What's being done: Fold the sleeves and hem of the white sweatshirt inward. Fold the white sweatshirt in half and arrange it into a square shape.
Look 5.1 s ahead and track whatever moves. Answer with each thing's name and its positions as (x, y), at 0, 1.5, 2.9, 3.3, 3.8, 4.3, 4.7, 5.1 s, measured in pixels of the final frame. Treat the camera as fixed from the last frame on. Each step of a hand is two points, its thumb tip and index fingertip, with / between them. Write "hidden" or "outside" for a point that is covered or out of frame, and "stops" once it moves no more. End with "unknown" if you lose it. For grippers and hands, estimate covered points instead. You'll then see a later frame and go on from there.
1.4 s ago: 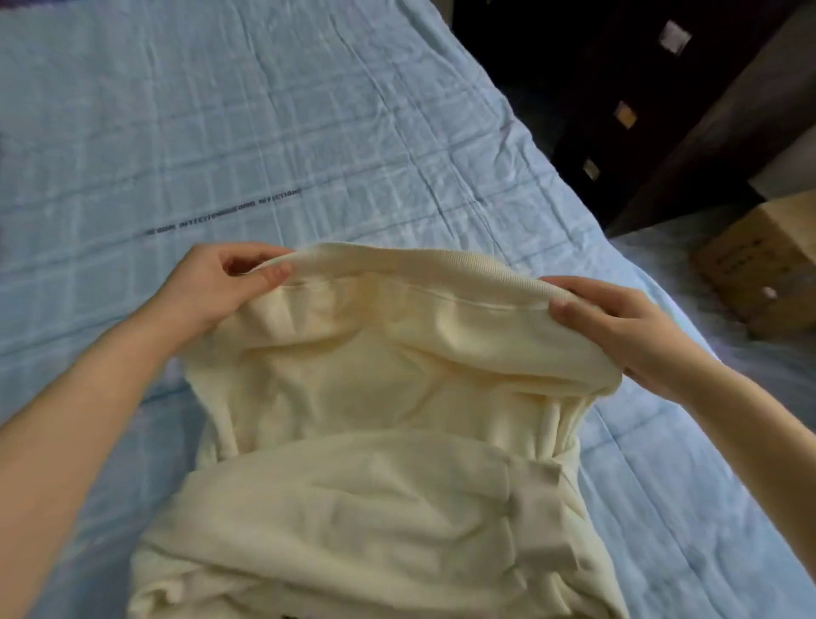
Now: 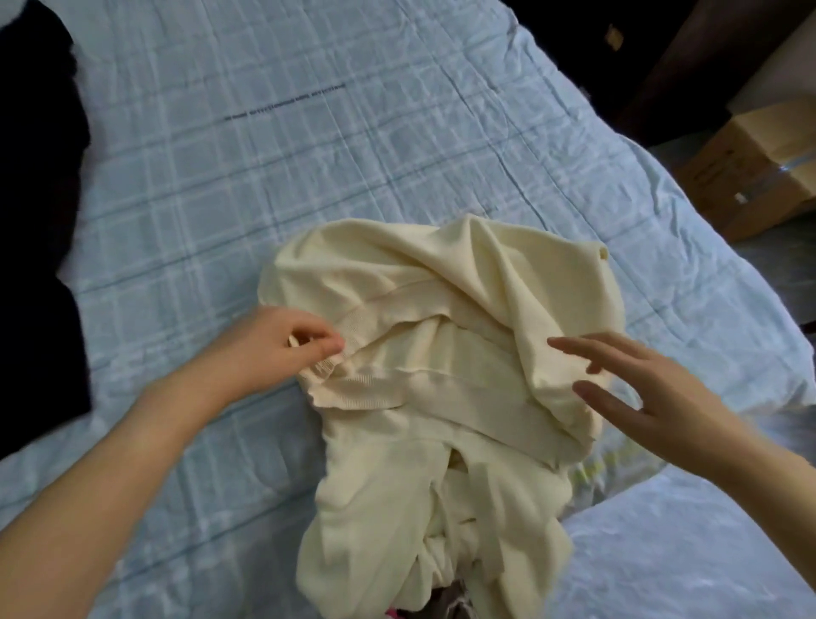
cream-white hooded sweatshirt: (440, 383) (436, 373) (460, 332) (472, 351) (447, 364) (444, 395) (439, 427) (445, 446)
left hand: (338, 340)/(343, 344) (336, 401)/(331, 396) (569, 280)/(564, 249) (420, 291)/(411, 263) (369, 383)/(367, 341) (376, 578)/(341, 496) outside/(362, 529) (328, 573)/(324, 518)
right hand: (572, 380)/(549, 335) (495, 435)/(488, 396) (609, 260)/(619, 239) (506, 305)/(503, 269) (468, 415)/(467, 377) (497, 556)/(512, 517) (511, 618)/(516, 546) (529, 613)/(547, 555)

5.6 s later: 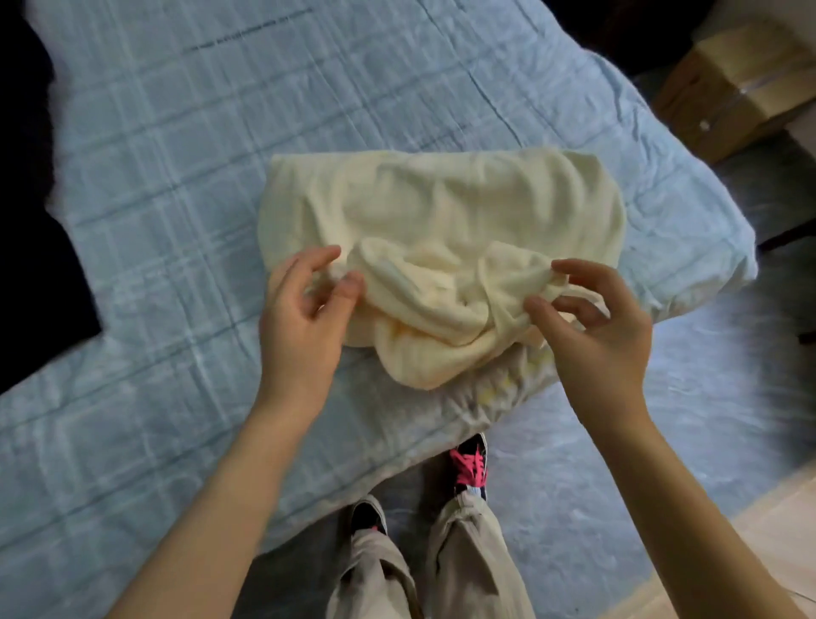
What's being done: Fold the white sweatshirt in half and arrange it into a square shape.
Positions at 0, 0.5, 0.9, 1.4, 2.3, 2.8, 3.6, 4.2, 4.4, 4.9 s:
cream-white hooded sweatshirt: (440, 249) (450, 235) (446, 227) (442, 234) (428, 225) (446, 198) (528, 215) (546, 204) (539, 214) (538, 215)
left hand: (361, 273)/(342, 246) (414, 193)/(400, 207) (432, 141)/(414, 152) (409, 219)/(403, 185) (327, 236)/(285, 194) (371, 214)/(332, 130) (575, 242)/(593, 166) (547, 191)/(510, 118) (596, 216)/(566, 158) (525, 187)/(476, 160)
right hand: (532, 295)/(557, 266) (493, 208)/(491, 204) (453, 186)/(450, 149) (445, 213)/(441, 174) (432, 219)/(436, 174) (451, 198)/(448, 159) (579, 245)/(588, 199) (626, 204)/(622, 172) (652, 155)/(643, 128) (575, 177)/(568, 152)

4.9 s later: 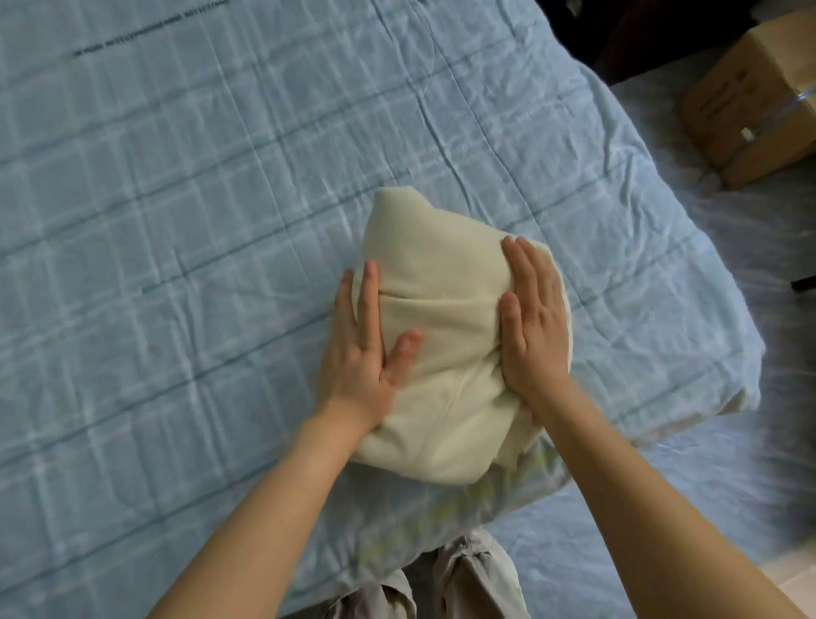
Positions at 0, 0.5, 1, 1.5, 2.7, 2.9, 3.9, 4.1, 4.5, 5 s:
cream-white hooded sweatshirt: (453, 338) (433, 325) (437, 317) (448, 337) (454, 305) (460, 331) (470, 251) (490, 130) (451, 88) (449, 96)
left hand: (421, 320)/(374, 258) (492, 419)/(494, 400) (508, 394)/(524, 368) (469, 359)/(472, 296) (431, 392)/(341, 351) (409, 395)/(333, 336) unknown
right hand: (513, 284)/(513, 240) (487, 253)/(485, 245) (525, 226)/(527, 231) (489, 240)/(476, 223) (507, 307)/(501, 206) (537, 344)/(555, 230) unknown

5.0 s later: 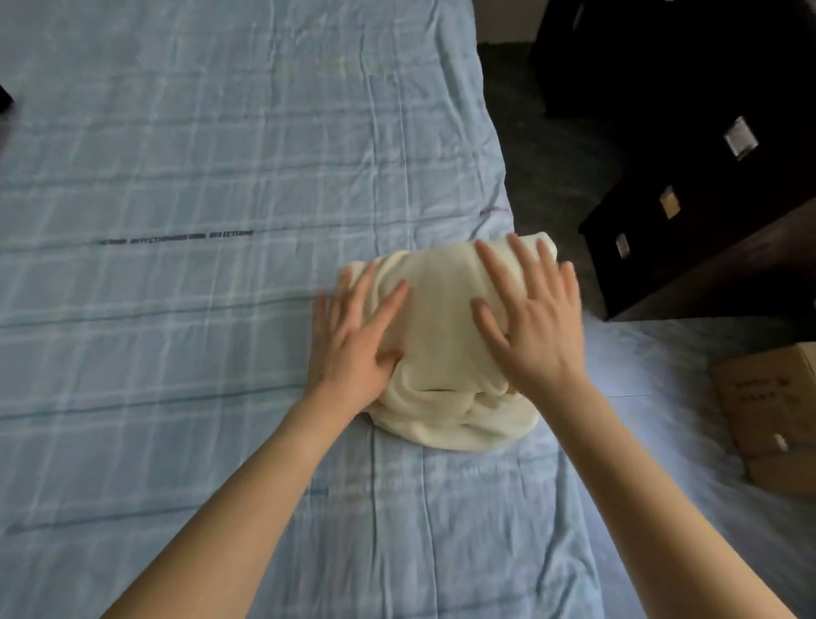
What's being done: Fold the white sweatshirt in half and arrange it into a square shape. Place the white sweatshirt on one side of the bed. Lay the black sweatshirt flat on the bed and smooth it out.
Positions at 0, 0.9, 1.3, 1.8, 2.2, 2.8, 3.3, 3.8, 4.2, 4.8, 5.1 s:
cream-white hooded sweatshirt: (446, 342) (447, 341) (463, 314) stops
left hand: (394, 353)/(402, 280) (410, 348)/(413, 302) unknown

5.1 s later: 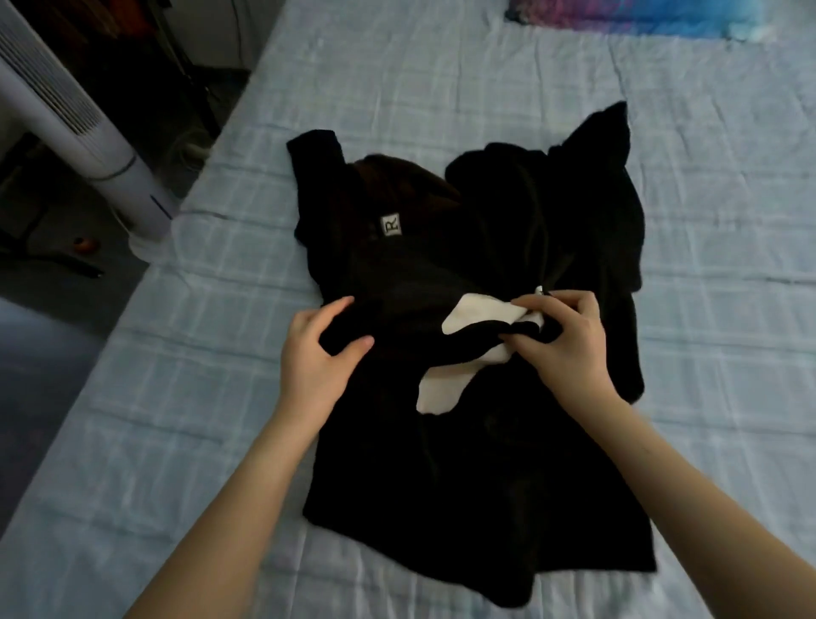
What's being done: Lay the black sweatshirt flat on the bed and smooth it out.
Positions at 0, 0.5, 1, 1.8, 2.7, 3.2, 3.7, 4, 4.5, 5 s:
black hooded sweatshirt with white print: (478, 370) (501, 393) (508, 396) hidden hidden hidden hidden outside outside outside
left hand: (367, 339)/(350, 299) (469, 391)/(445, 305) (456, 385)/(457, 332) unknown
right hand: (506, 335)/(513, 306) (563, 369)/(618, 312) (593, 419)/(621, 358) unknown

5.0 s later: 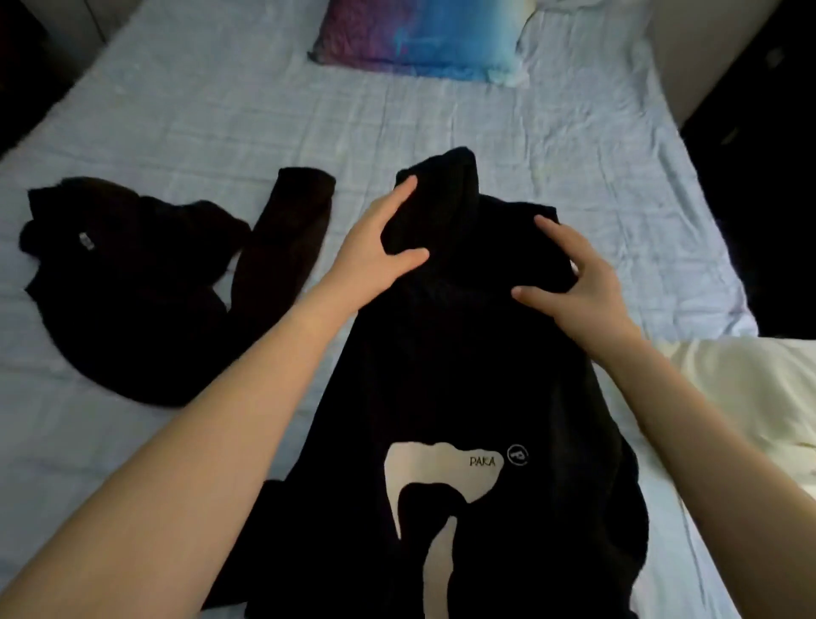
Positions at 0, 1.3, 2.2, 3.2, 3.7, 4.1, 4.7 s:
black hooded sweatshirt with white print: (465, 428) (424, 486) (406, 562) (445, 567) (461, 543) (458, 506) (430, 512)
left hand: (425, 259)/(413, 187) (361, 586)/(358, 541) outside/(263, 610) outside (556, 575)/(556, 516) (543, 490)/(544, 453) (467, 481)/(449, 423)
right hand: (514, 297)/(533, 225) outside/(458, 582) outside outside (648, 569)/(660, 537) (627, 468)/(629, 428) (516, 455)/(550, 417)

